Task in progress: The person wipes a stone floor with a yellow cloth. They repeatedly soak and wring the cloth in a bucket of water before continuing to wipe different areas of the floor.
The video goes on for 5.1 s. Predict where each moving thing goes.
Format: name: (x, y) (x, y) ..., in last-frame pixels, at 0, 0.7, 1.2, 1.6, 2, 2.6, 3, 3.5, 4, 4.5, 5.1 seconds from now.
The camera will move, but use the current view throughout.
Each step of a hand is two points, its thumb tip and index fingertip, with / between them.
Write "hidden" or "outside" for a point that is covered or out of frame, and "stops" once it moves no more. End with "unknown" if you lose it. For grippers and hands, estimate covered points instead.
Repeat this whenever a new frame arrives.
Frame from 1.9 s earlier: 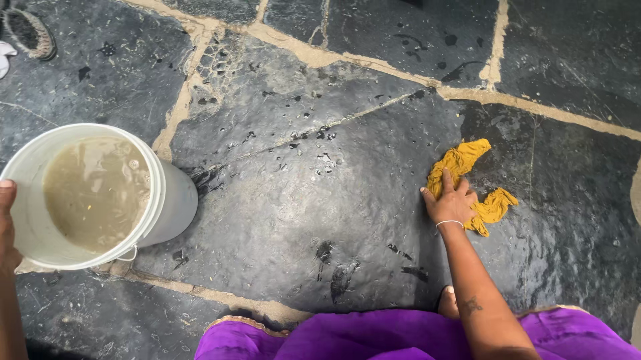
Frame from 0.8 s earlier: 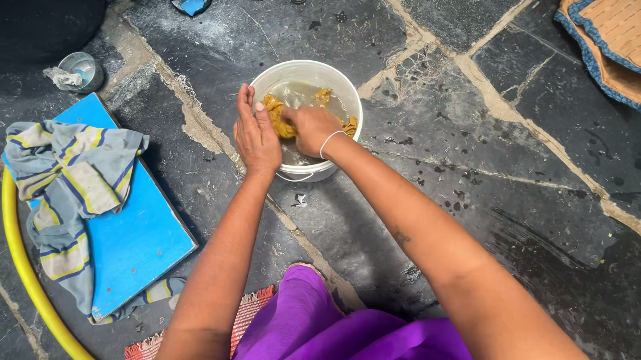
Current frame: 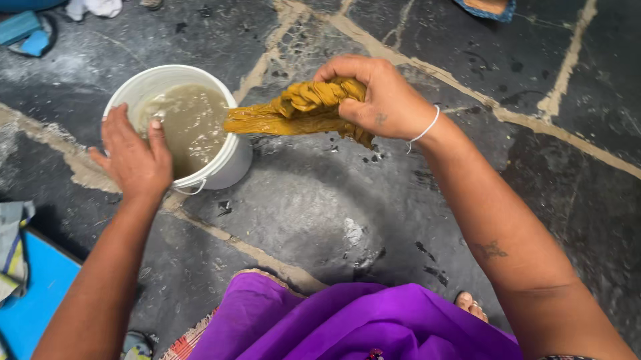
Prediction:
yellow cloth: (306, 110) (567, 233) (340, 127) (502, 131) (615, 238) (352, 60) (232, 100) (409, 68) (600, 352) (432, 143) (302, 119)
left hand: (156, 123)/(124, 105) (346, 207)/(322, 150) (348, 225)/(314, 164) (346, 225)/(313, 164) (347, 224)/(314, 162) (347, 240)/(313, 176) (344, 237)/(324, 187) (372, 230)/(346, 165) (371, 218)/(341, 151) (299, 165)/(284, 123) (229, 188)/(167, 151)
right hand: (346, 108)/(320, 85) (528, 232)/(553, 226) (323, 153)/(323, 127) (491, 154)/(504, 138) (588, 233)/(613, 238) (321, 84)/(331, 57) (232, 135)/(214, 117) (409, 93)/(412, 72) (582, 334)/(602, 349) (400, 165)/(419, 146) (315, 135)/(309, 116)

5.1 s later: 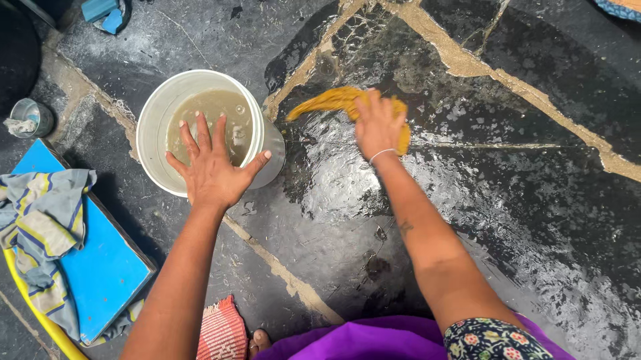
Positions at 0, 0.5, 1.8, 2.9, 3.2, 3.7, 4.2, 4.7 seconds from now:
yellow cloth: (356, 106) outside (462, 194) (234, 166) (274, 175) (267, 183) (260, 191) (256, 172)
left hand: (272, 158)/(223, 115) (310, 160)/(269, 104) (271, 173)/(269, 148) (273, 215)/(250, 208) (272, 206)/(263, 168) (270, 207)/(261, 174) (257, 174)/(246, 174) (251, 187)/(252, 159)
right hand: (366, 124)/(363, 103) (625, 255)/outside (468, 224)/(482, 204) (245, 163)/(227, 142) (290, 172)/(287, 166) (263, 179)/(264, 174) (287, 200)/(286, 180) (258, 166)/(255, 153)

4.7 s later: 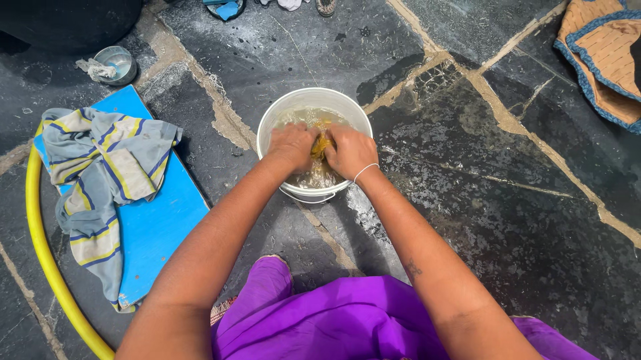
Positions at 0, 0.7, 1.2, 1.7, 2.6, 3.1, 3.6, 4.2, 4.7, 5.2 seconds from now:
yellow cloth: (320, 145) (329, 145) (330, 78) hidden hidden (364, 86) (340, 141) (360, 85) (360, 128) (344, 158)
left hand: (307, 159)/(314, 134) (328, 125)/(328, 120) (329, 5)/(317, 17) (312, 185)/(316, 177) (303, 176)/(308, 169) (380, 10)/(373, 3) (344, 93)/(337, 82) (312, 94)/(305, 91) (366, 148)/(365, 109) (335, 156)/(346, 147)
right hand: (331, 139)/(332, 127) (350, 126)/(348, 112) (369, 118)/(367, 97) (349, 130)/(344, 115) (333, 153)/(330, 141) (329, 165)/(330, 149) (354, 148)/(355, 129) outside (364, 125)/(357, 101) (359, 161)/(355, 136)

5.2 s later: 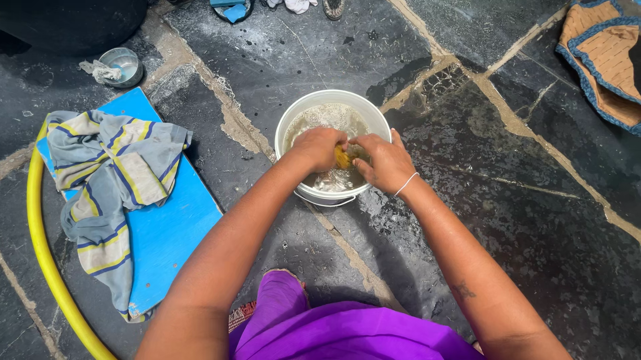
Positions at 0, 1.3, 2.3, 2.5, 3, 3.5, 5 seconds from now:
yellow cloth: (342, 158) (331, 78) (365, 84) (357, 97) (342, 137) (354, 145) (348, 131)
left hand: (332, 156)/(344, 147) outside (329, 110)/(343, 117) (323, 114)/(357, 123) (358, 131)/(365, 138) (367, 164)/(370, 158) (366, 151)/(362, 148)
right hand: (356, 162)/(353, 136) (343, 138)/(344, 122) (376, 54)/(385, 13) (362, 51)/(375, 15) (356, 168)/(368, 140) (370, 103)/(353, 108) (351, 76)/(344, 84)

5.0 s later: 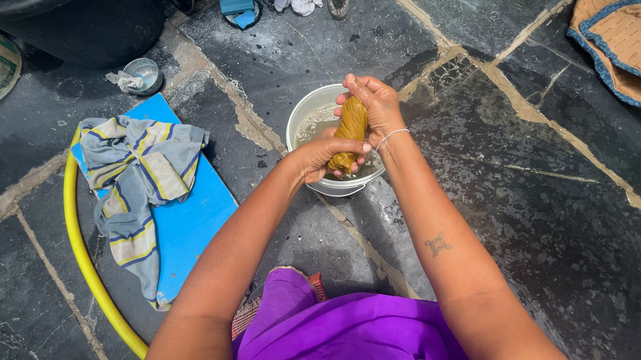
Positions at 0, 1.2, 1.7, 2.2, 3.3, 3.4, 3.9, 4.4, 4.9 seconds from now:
yellow cloth: (351, 130) (370, 128) (358, 138) (360, 133) hidden hidden hidden (555, 137) (498, 176)
left hand: (367, 148)/(364, 145) (373, 133)/(380, 146) (381, 157)/(371, 157) (380, 148)/(374, 143) (344, 150)/(344, 146) (341, 144)/(342, 140) (345, 140)/(337, 132) (529, 174)/(528, 128) (495, 201)/(502, 171)
right hand: (351, 77)/(346, 86) (396, 61)/(363, 74) (331, 90)/(336, 99) (348, 83)/(352, 95) (294, 92)/(298, 92) (290, 95)/(296, 94) (316, 89)/(321, 92) (516, 167)/(588, 131) (525, 188)/(504, 159)

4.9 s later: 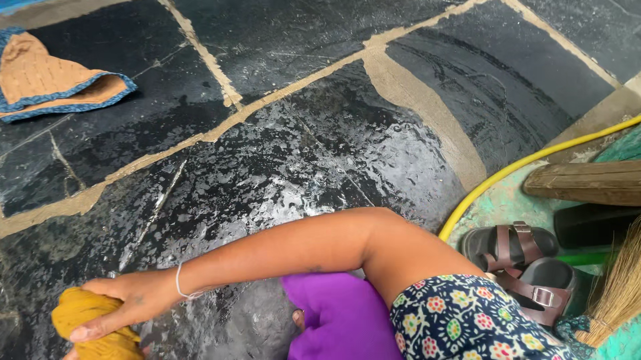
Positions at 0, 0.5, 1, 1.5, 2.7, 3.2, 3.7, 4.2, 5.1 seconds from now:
yellow cloth: (92, 322) (94, 309) (126, 276) (213, 196) (104, 262) (187, 168) (152, 237) (101, 297) (93, 244)
left hand: (133, 310)/(96, 302) (66, 283)/(51, 291) (29, 335)/(19, 343) (126, 308)/(114, 308) outside outside (197, 261)/(187, 246) (110, 281)/(123, 256) outside
right hand: (87, 330)/(78, 303) (113, 346)/(100, 301) (195, 208)/(192, 201) (193, 178)/(196, 171) (192, 98)/(191, 104) (175, 41)/(177, 48) (55, 169)/(58, 166) (157, 266)/(163, 275) (209, 74)/(206, 67)

